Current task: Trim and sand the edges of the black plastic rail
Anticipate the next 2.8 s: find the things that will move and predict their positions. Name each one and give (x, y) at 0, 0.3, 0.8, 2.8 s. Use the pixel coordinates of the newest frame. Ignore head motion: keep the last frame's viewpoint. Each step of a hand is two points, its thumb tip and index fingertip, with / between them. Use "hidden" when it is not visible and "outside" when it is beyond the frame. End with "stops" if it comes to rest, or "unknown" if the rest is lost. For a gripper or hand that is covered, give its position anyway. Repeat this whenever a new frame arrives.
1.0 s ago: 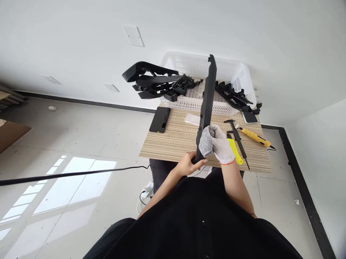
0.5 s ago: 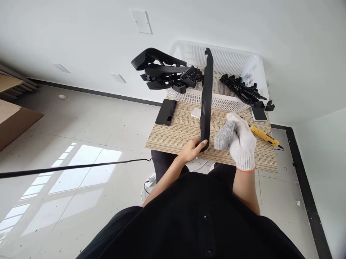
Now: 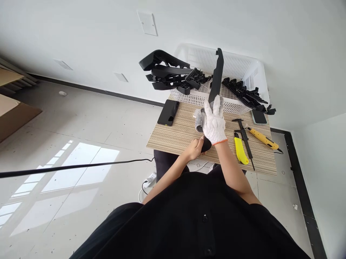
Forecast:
long black plastic rail: (214, 96) (216, 98) (224, 100) hidden
grey cloth: (200, 120) (197, 130) (202, 131) (201, 143)
left hand: (205, 135)/(205, 154) (204, 141)/(204, 150) (206, 144)/(203, 152) unknown
right hand: (205, 115)/(206, 100) (202, 125)/(210, 109) (206, 129)/(218, 114) (207, 142)/(206, 129)

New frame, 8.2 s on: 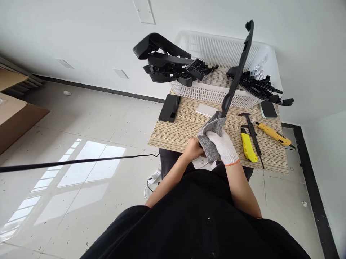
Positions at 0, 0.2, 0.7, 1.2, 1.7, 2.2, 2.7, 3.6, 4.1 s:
long black plastic rail: (229, 97) (226, 96) (225, 92) (225, 92) (224, 93) (224, 92) (224, 85) stops
grey cloth: (211, 134) (209, 134) (209, 125) (208, 128) (205, 131) (204, 128) (209, 110) stops
left hand: (204, 147)/(200, 149) (204, 147)/(199, 149) (206, 147)/(205, 147) (209, 149)/(200, 148) (208, 147)/(197, 147) (206, 146)/(200, 147) (211, 145)/(205, 141) (211, 145)/(207, 140) (211, 146)/(208, 140)
right hand: (208, 131)/(208, 129) (208, 128)/(207, 132) (210, 119)/(222, 114) (208, 124)/(225, 114) (205, 130)/(222, 117) (204, 125)/(221, 110) (213, 106)/(229, 91) (207, 112)/(225, 96) (205, 114)/(223, 95)

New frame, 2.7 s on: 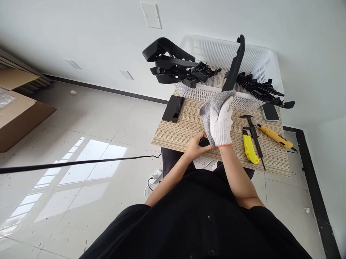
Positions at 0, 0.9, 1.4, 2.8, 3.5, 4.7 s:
long black plastic rail: (228, 88) (228, 87) (228, 88) (236, 92) (226, 98) (227, 90)
grey cloth: (212, 111) (215, 112) (213, 113) (219, 118) (209, 133) (212, 128)
right hand: (216, 107)/(232, 93) (210, 113)/(228, 98) (209, 115)/(226, 97) (215, 116)/(231, 106) (212, 125)/(214, 126) (211, 124)/(223, 117)

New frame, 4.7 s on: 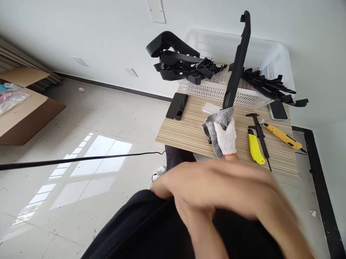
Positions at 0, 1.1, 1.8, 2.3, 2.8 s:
long black plastic rail: (233, 86) (233, 88) (236, 90) (235, 91) (239, 97)
right hand: (215, 122)/(227, 115) (217, 122)/(226, 114) (208, 133)/(229, 121) (204, 134)/(206, 119) (214, 148)/(207, 131)

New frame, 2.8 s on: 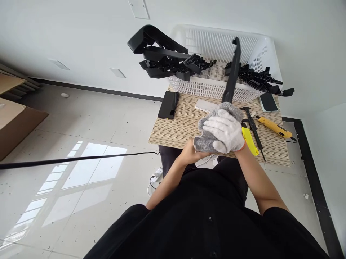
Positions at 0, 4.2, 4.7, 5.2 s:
long black plastic rail: (229, 91) (225, 88) (215, 96) (215, 96)
grey cloth: (214, 126) (203, 140) (200, 144) (199, 138)
left hand: (214, 153)/(209, 146) (203, 130)/(208, 130) (208, 131)/(208, 135) (204, 129)/(204, 136)
right hand: (208, 144)/(201, 127) (200, 129)/(212, 113) (189, 154)/(205, 131) (193, 139)/(209, 119)

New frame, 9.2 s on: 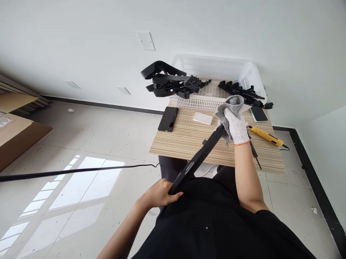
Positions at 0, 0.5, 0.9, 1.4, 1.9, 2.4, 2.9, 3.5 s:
long black plastic rail: (201, 155) (199, 147) (208, 127) (212, 128) (212, 128) (210, 126) (210, 123) (208, 121)
grey cloth: (228, 113) (224, 127) stops
black caliper: (253, 149) (249, 140) (246, 134) (245, 131) (252, 127) (226, 120) (229, 114) (223, 113)
left hand: (182, 192)/(164, 194) (181, 182)/(170, 188) (193, 162)/(190, 170) (203, 156)/(207, 157) (207, 153)/(215, 150) (209, 150)/(205, 147) (202, 141)/(199, 142) (204, 142)/(203, 144)
right hand: (224, 108)/(220, 110) (224, 122)/(232, 109) (252, 146)/(250, 145) (245, 143)/(247, 145) (256, 142)/(253, 146) (230, 140)/(233, 129) (226, 126)/(228, 127) (223, 129)/(223, 125)

